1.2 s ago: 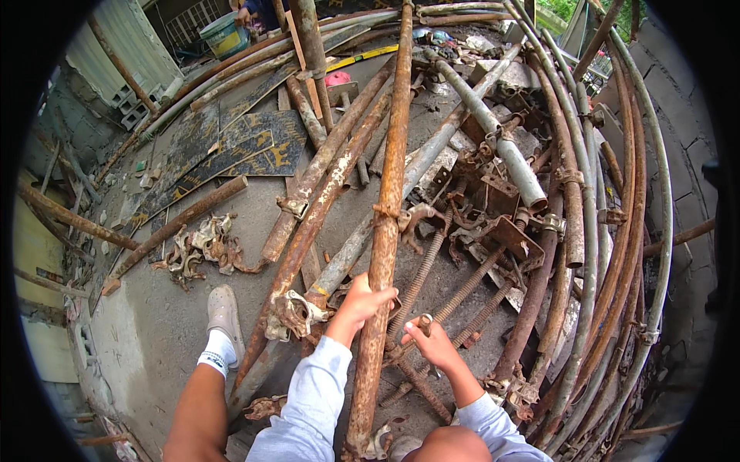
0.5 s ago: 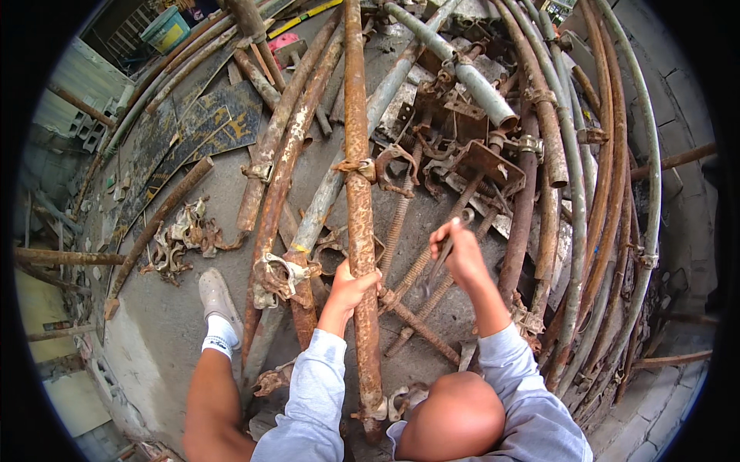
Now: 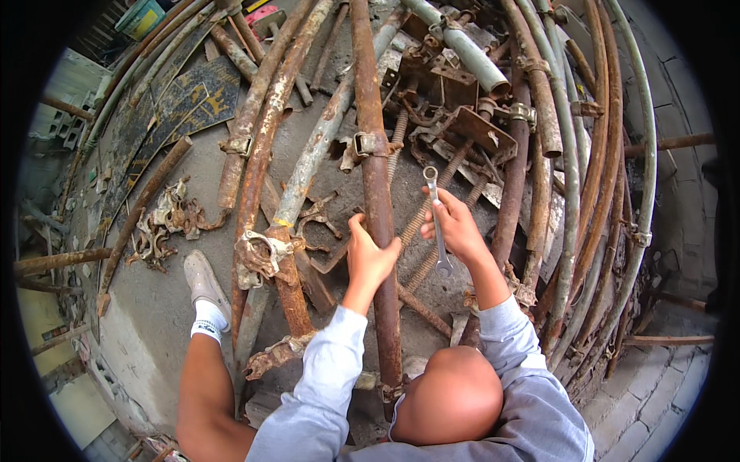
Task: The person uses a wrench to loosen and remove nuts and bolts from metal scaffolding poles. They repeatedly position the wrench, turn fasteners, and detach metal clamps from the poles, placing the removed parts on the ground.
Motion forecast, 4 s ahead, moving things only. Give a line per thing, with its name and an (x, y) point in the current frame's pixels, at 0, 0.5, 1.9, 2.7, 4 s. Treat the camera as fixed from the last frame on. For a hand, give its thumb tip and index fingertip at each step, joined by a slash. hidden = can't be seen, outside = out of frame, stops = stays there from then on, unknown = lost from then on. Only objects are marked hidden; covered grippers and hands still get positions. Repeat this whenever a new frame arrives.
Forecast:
long rusty scaffolding pole with clamps: (372, 146) (365, 148) (342, 163) (339, 162) (348, 163)
silver combination wrench: (437, 221) (422, 206) (388, 170) (402, 157) (383, 114)
left hand: (398, 238)/(366, 219) (389, 222)/(377, 214) (358, 243)/(351, 229) (364, 241)/(354, 228) (371, 239)/(360, 227)
right hand: (433, 203)/(424, 195) (425, 212)/(419, 195) (409, 184)/(385, 160) (433, 159)/(445, 162) (390, 74)/(388, 66)

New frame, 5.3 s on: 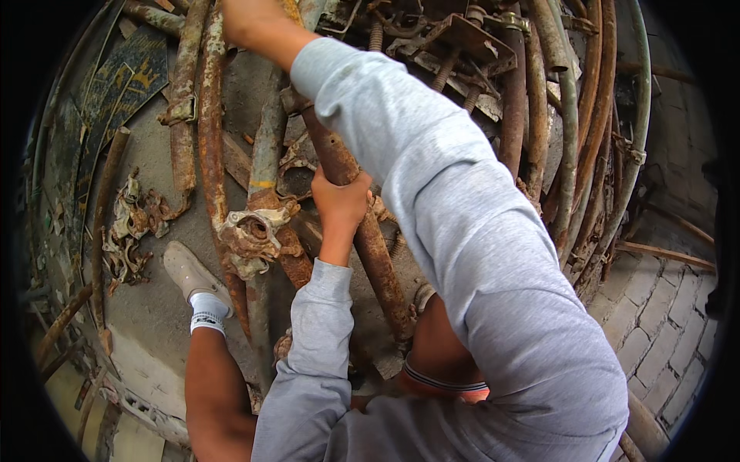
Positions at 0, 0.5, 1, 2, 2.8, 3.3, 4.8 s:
long rusty scaffolding pole with clamps: (317, 113) (323, 120) (331, 102) (303, 105) (308, 96) stops
silver combination wrench: hidden hidden (309, 93) (363, 135) (385, 62) (332, 30) (391, 73)
left hand: (362, 166)/(347, 159) (367, 164)/(340, 151) (382, 170)/(357, 146) (352, 191)/(341, 174) (355, 182)/(340, 169) stops
right hand: (234, 10)/(234, 13) (181, 79)/(194, 75) (206, 147)/(239, 149) (386, 193)/(362, 163) (437, 45)/(420, 35) outside (440, 45)/(442, 45)

